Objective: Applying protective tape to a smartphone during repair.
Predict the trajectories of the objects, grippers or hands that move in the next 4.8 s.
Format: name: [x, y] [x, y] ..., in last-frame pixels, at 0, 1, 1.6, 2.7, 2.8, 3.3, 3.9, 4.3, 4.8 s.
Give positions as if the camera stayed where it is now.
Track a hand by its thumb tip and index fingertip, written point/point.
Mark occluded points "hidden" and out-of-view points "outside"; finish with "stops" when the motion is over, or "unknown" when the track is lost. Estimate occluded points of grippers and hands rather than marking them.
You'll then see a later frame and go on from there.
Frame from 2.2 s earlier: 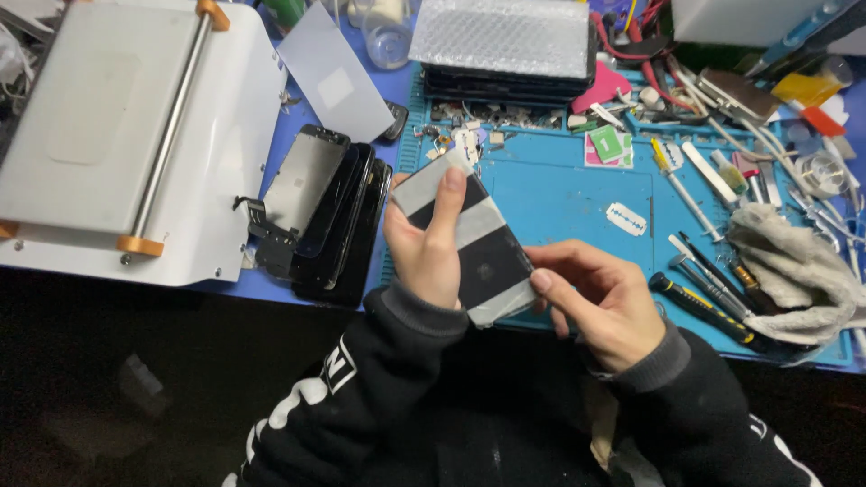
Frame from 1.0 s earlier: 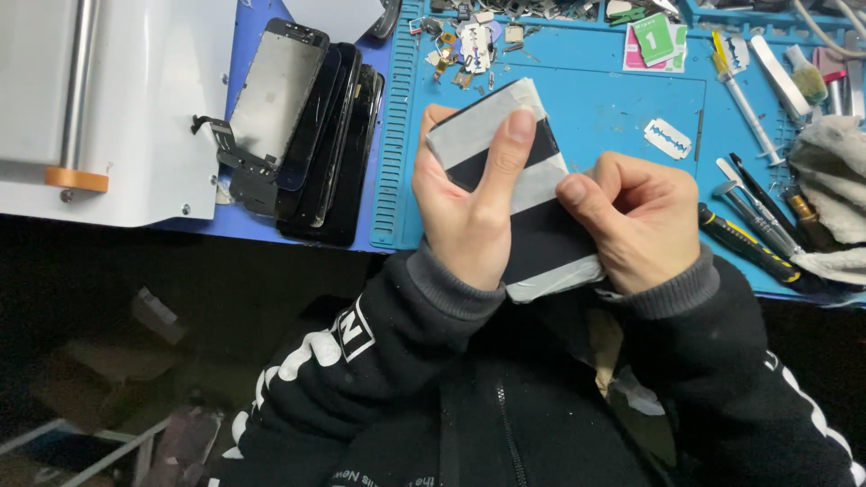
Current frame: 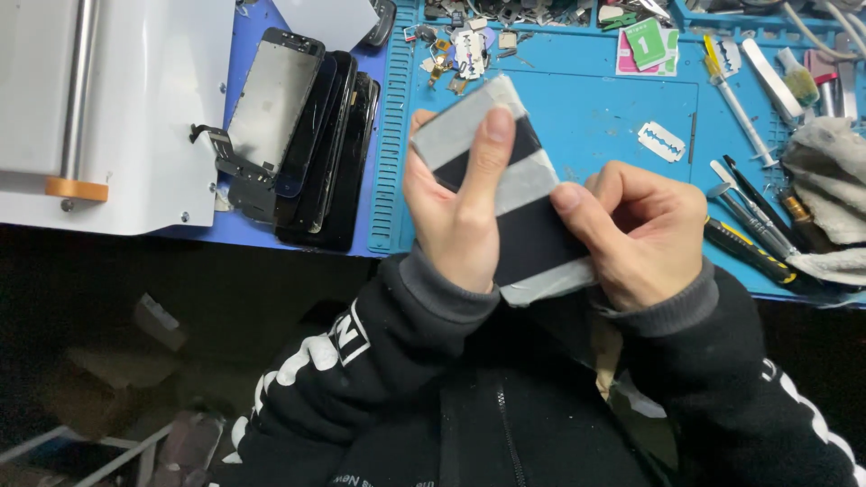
black smartphone wrapped in tape strips: [509, 189] [508, 185] [484, 174] [521, 188] [505, 178] [499, 186] [491, 180] [483, 212] [566, 247]
left hand: [491, 117]/[482, 123] [508, 105]/[479, 112] [486, 96]/[469, 94] [511, 117]/[482, 122] [500, 111]/[475, 120] [492, 118]/[474, 124] [484, 116]/[477, 123] [530, 198]/[497, 188] [575, 303]/[543, 334]
right hand: [566, 198]/[589, 233] [556, 193]/[588, 215] [552, 202]/[567, 204] [575, 183]/[588, 208] [565, 190]/[577, 202] [556, 208]/[565, 204] [557, 210]/[559, 201] [579, 229]/[578, 173] [670, 204]/[605, 193]

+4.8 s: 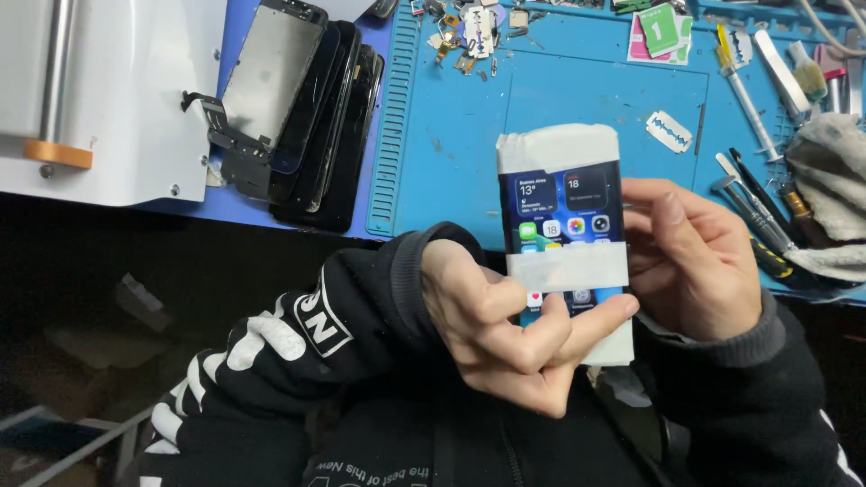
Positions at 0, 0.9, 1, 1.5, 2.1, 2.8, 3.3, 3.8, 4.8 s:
black smartphone wrapped in tape strips: [566, 243] [629, 203] [631, 206] [637, 197] [650, 156] [650, 164] [649, 166] [645, 164] [640, 176]
left hand: [575, 305]/[540, 337] [579, 323]/[599, 337] [576, 316]/[595, 335] [571, 322]/[589, 330] [554, 286]/[610, 271] [557, 269]/[611, 283] [546, 269]/[604, 274] [546, 257]/[572, 276] [618, 318]/[626, 187]
right hand: [677, 201]/[607, 186] [722, 161]/[583, 147] [722, 159]/[587, 142] [735, 153]/[600, 125] [766, 115]/[624, 98] [765, 125]/[618, 92] [760, 127]/[612, 99] [752, 127]/[609, 94] [748, 137]/[624, 98]

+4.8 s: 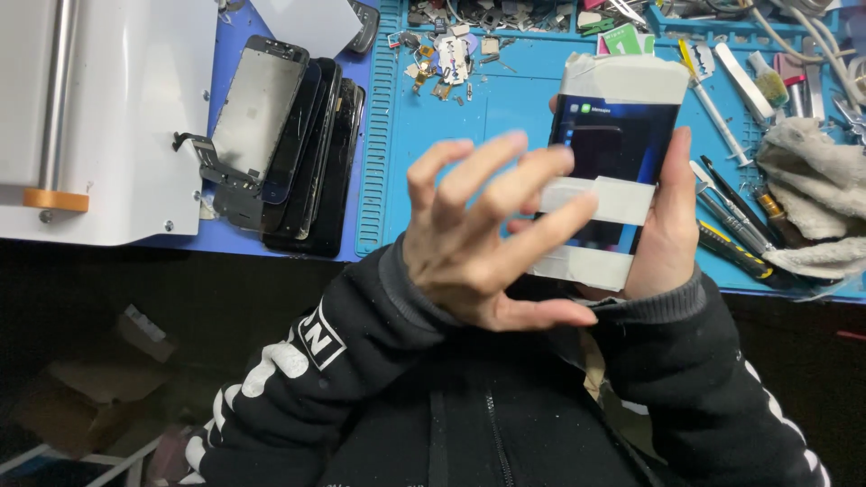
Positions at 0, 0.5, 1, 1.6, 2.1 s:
black smartphone wrapped in tape strips: [606, 173] [602, 175] [599, 177] [609, 170] [534, 167]
left hand: [589, 310]/[585, 184] [586, 327]/[582, 220] [567, 293]/[563, 221] [567, 304]/[594, 259] [501, 195]/[512, 152]
right hand: [702, 130]/[585, 100] [694, 131]/[569, 108] [685, 132]/[566, 120] [700, 126]/[575, 113] [633, 171]/[590, 135]

